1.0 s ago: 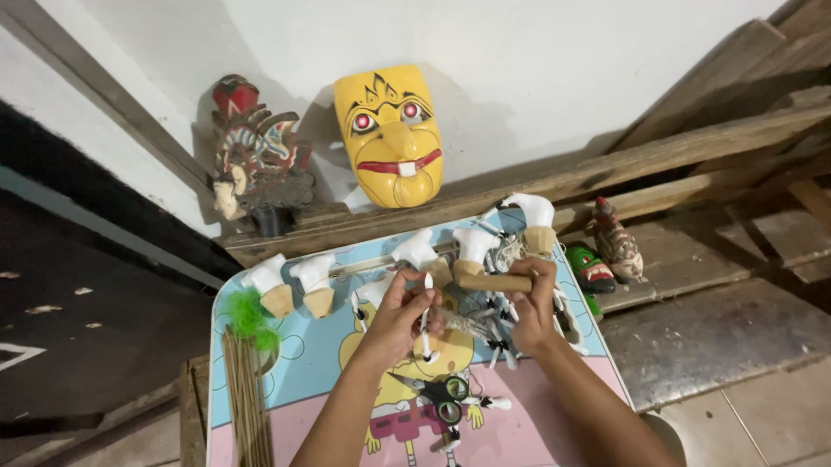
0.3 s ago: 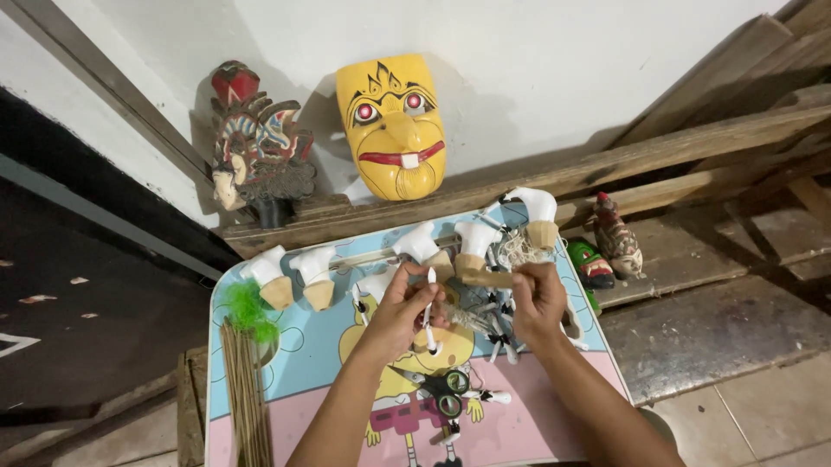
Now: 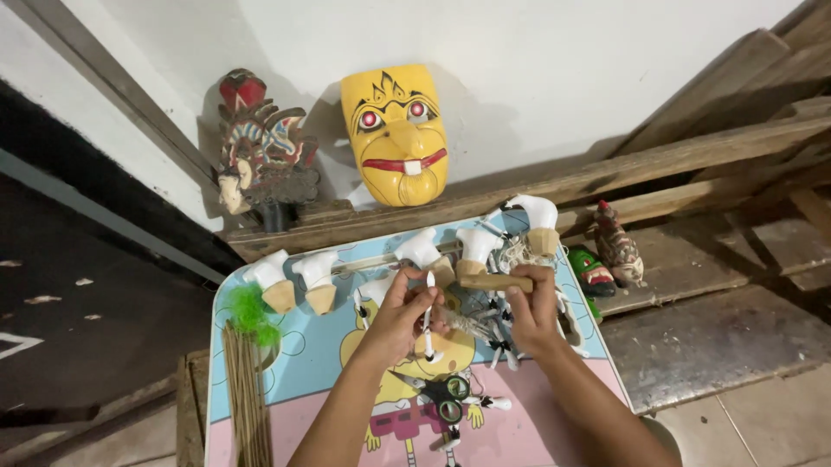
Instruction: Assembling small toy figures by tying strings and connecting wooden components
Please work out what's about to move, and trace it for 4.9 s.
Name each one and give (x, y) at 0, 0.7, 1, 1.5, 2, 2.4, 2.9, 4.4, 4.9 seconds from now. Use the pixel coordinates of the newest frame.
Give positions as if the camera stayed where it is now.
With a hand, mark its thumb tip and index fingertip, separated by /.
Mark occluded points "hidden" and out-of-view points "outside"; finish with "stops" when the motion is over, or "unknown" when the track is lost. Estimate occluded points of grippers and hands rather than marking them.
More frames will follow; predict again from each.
right hand: (514, 285)/(514, 274) (524, 282)/(520, 260) (513, 274)/(509, 274) (530, 277)/(515, 262) (517, 277)/(505, 260) (517, 284)/(519, 262) (510, 278)/(508, 272) (513, 281)/(506, 272) (506, 276)/(504, 280)

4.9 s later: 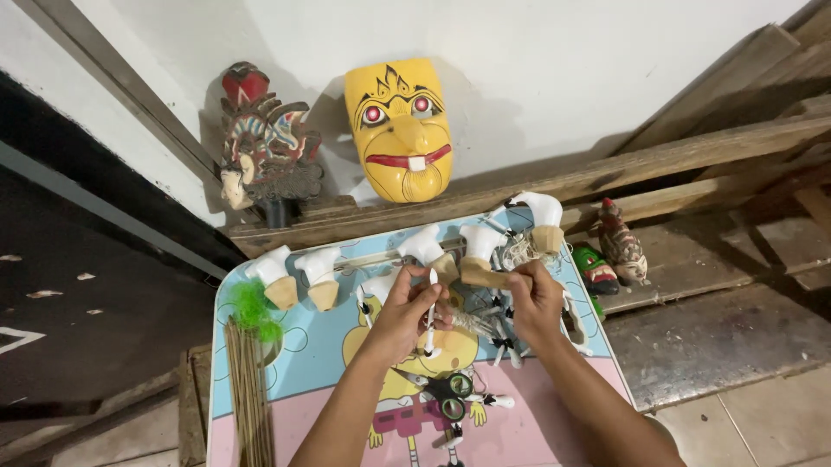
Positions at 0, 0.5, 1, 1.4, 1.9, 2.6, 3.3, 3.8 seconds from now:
wooden-handled awl: (497, 279) (498, 279) (496, 281) (493, 280) (490, 283) (485, 283) stops
right hand: (510, 273)/(507, 277) (517, 270)/(505, 282) (521, 277)/(512, 256) (520, 273)/(511, 262) (505, 292)/(506, 277) (494, 272)/(486, 276) (495, 275)/(477, 268) (483, 285)/(478, 276)

